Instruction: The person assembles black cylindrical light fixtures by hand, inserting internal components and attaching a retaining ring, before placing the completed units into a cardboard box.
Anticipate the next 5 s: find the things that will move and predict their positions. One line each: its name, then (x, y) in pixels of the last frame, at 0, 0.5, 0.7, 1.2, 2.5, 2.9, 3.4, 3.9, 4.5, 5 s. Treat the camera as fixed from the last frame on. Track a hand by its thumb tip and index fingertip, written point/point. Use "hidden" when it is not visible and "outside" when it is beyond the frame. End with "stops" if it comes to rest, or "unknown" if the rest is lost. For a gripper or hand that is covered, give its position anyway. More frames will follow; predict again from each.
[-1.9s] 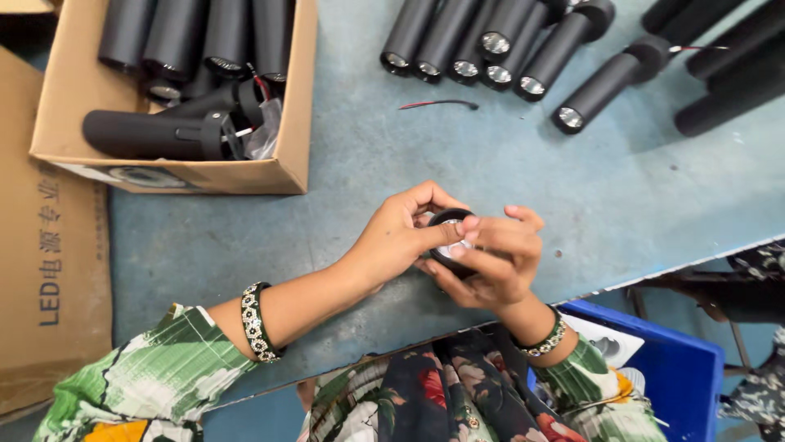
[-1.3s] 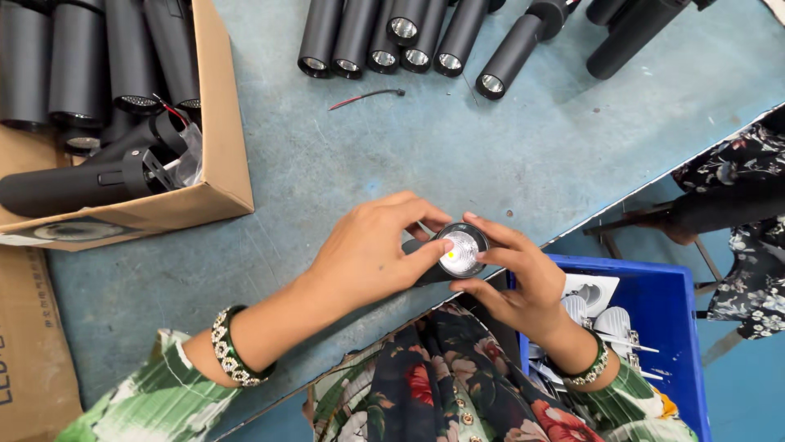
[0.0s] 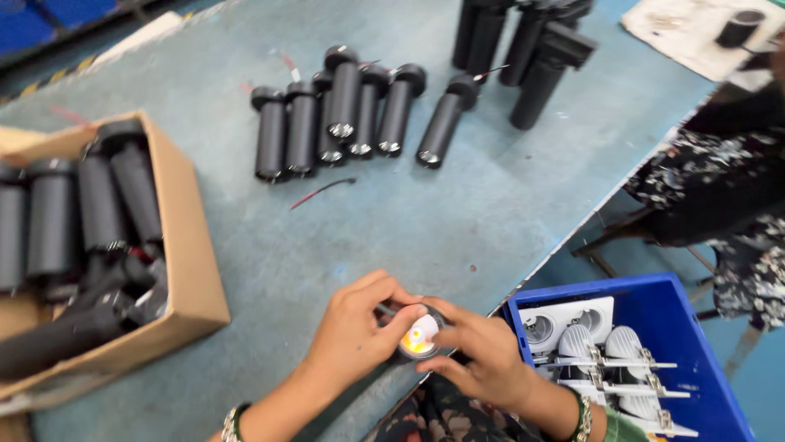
black cylindrical light fixture: (418, 334) (401, 342) (398, 337) (403, 334) (417, 337) (420, 321) (443, 323) (449, 323) (458, 299) (468, 298)
left hand: (417, 309)/(409, 305) (389, 313)/(394, 301) (390, 311)/(391, 307) (385, 307)/(378, 304) (402, 324)/(402, 308) (407, 307)/(411, 293) (425, 306)/(419, 298) (431, 310)/(424, 306) (444, 290)/(431, 291) (429, 283)/(433, 296)
right hand: (418, 366)/(433, 335) (405, 380)/(420, 332) (400, 373)/(421, 342) (409, 358)/(417, 327) (422, 368)/(438, 298) (419, 358)/(436, 334) (428, 362)/(452, 316) (436, 359)/(469, 328) (449, 336)/(470, 307) (475, 323)/(497, 270)

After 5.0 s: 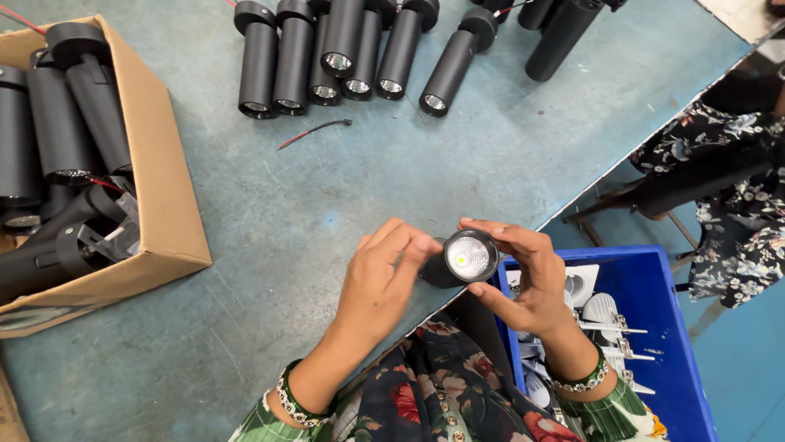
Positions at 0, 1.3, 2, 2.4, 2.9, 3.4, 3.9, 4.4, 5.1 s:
black cylindrical light fixture: (464, 258) (321, 192) (20, 206) (13, 218) (13, 218) (13, 218) (13, 218) (13, 218) outside
left hand: (425, 240)/(427, 254) (302, 312)/(302, 306) (383, 265)/(389, 258) (351, 274)/(352, 271) (292, 358)/(261, 345) (269, 360)/(247, 342) (274, 358)/(254, 344) (275, 355)/(251, 340) (267, 359)/(252, 345)
right hand: (468, 284)/(498, 231) (316, 225)/(319, 161) (41, 226)/(33, 178) (138, 250)/(94, 241) (435, 232)/(412, 192) (372, 179)/(358, 144) (333, 165)/(322, 131) (122, 176)/(97, 144) outside

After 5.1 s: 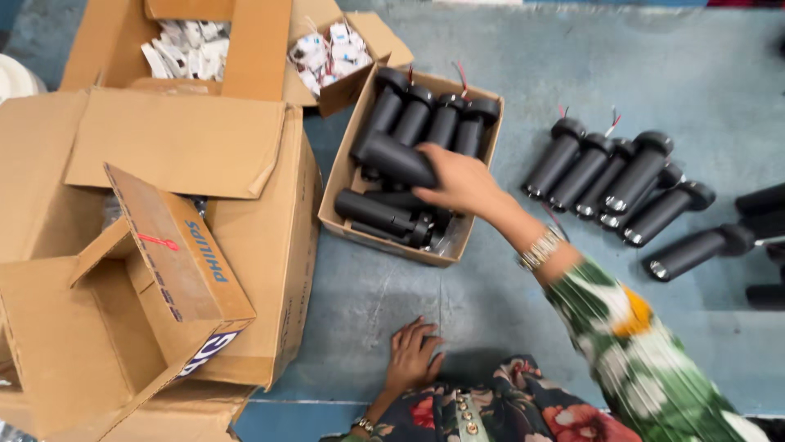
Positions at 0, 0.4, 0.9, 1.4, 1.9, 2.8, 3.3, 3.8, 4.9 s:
black cylindrical light fixture: (405, 162) (558, 238) (658, 274) (679, 236) (660, 255) (679, 240) stops
left hand: (442, 354)/(440, 339) (435, 354)/(436, 337) (441, 352)/(438, 335) (437, 352)/(435, 337) (436, 353)/(433, 337) (438, 354)/(435, 339) (441, 352)/(437, 337) (444, 353)/(440, 337) (407, 270)/(412, 255)
right hand: (419, 194)/(425, 154) (536, 251)/(556, 210) (680, 275)/(661, 256) (697, 239)/(678, 220) (694, 245)/(657, 238) (641, 246)/(643, 215) (634, 258)/(647, 220) (556, 242)/(576, 202) (471, 238)/(467, 232)

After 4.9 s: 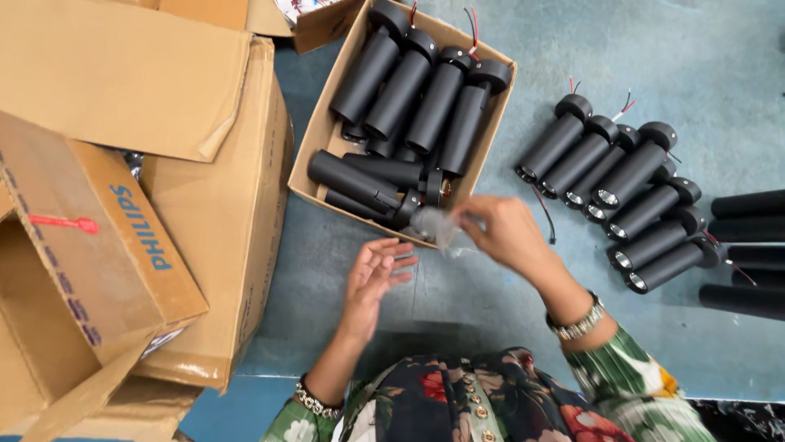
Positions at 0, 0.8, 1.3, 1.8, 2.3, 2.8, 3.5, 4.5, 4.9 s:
black cylindrical light fixture: (362, 187) (349, 176) (394, 125) (420, 94) (425, 87) stops
black cylindrical light fixture: (390, 171) (390, 171) (390, 171) (390, 171) (375, 172) (605, 85) (523, 222) (522, 225) (518, 226)
small clear plastic bags: (438, 227) (388, 286) (362, 299) (361, 299) (349, 264) (353, 209) (356, 163) (415, 185) (400, 169)
left hand: (387, 260)/(394, 240) (372, 261)/(379, 257) (348, 273)/(354, 267) (350, 274)/(356, 268) (345, 232)/(355, 223) (388, 172)/(354, 139) (365, 167)/(354, 161) (402, 180)/(399, 181) (416, 192)/(404, 187)
right hand: (460, 227)/(456, 219) (362, 204)/(364, 162) (412, 145)/(383, 103) (434, 91)/(403, 73) (398, 196)/(400, 162) (561, 132)/(587, 86) (513, 231)/(529, 221) (515, 229)/(521, 228) (519, 235)/(525, 226)

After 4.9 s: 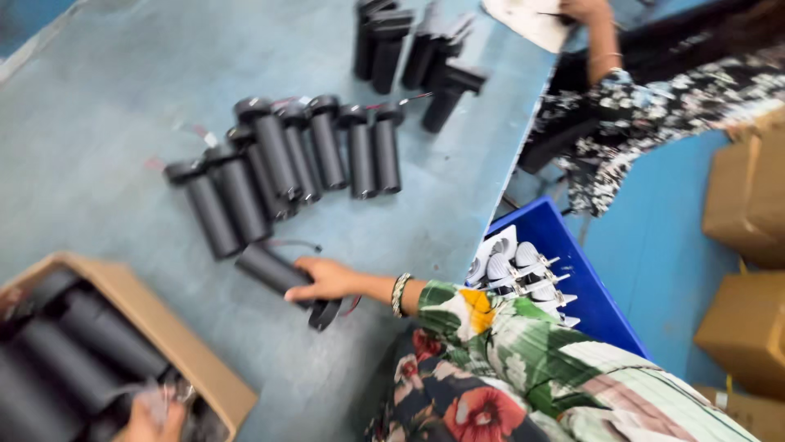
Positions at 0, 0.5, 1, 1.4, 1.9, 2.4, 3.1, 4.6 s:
black cylindrical light fixture: (286, 281) (287, 277) (256, 281) (16, 425) outside outside stops
black cylindrical light fixture: outside outside outside outside outside outside outside (304, 283)
small clear plastic bags: (153, 403) (218, 417) (172, 421) (157, 428) (225, 389) outside outside (167, 429)
left hand: (195, 385)/(184, 394) (209, 407)/(204, 408) (173, 406)/(179, 398) (179, 424)/(171, 413) (241, 413)/(228, 408) outside outside (179, 435)/(163, 428)
right hand: (286, 299)/(292, 271) (288, 296)/(296, 271) (278, 280)/(277, 255) (93, 325)/(42, 362) (88, 341)/(22, 382) (183, 441)/(161, 439) outside (197, 412)/(162, 423)

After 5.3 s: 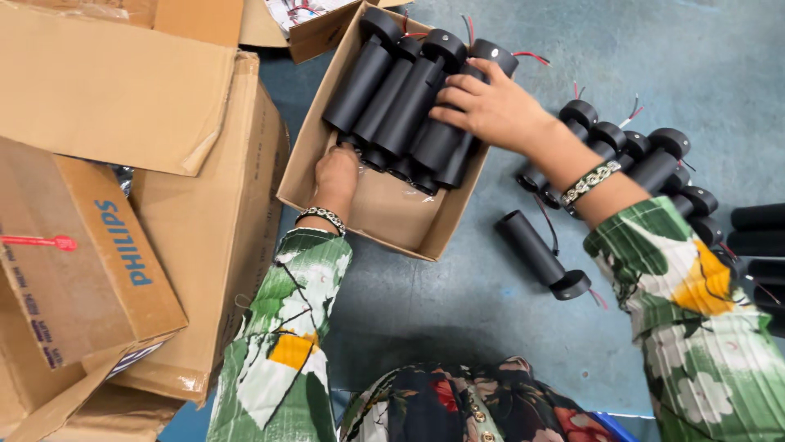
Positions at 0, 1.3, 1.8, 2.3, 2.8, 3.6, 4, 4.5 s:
black cylindrical light fixture: (454, 117) (446, 148) (446, 134) (436, 155) (436, 155) (436, 155) (452, 152) (469, 113)
black cylindrical light fixture: (540, 253) (540, 253) (540, 253) (540, 253) (546, 189) (379, 71) stops
small clear plastic bags: hidden hidden (393, 180) (319, 234) (354, 234) (369, 225) stops
left hand: (345, 154)/(343, 150) (397, 195)/(395, 182) (398, 198)/(385, 190) (322, 209)/(322, 188) (363, 201)/(363, 209) (376, 189)/(370, 196) (375, 190)/(369, 195) (366, 191)/(365, 197)
right hand: (461, 119)/(432, 110) (455, 214)/(477, 175) (413, 195)/(426, 136) (491, 214)/(527, 182) (523, 215)/(557, 174) (431, 152)/(394, 147) (445, 179)/(411, 174) (464, 142)/(424, 137)

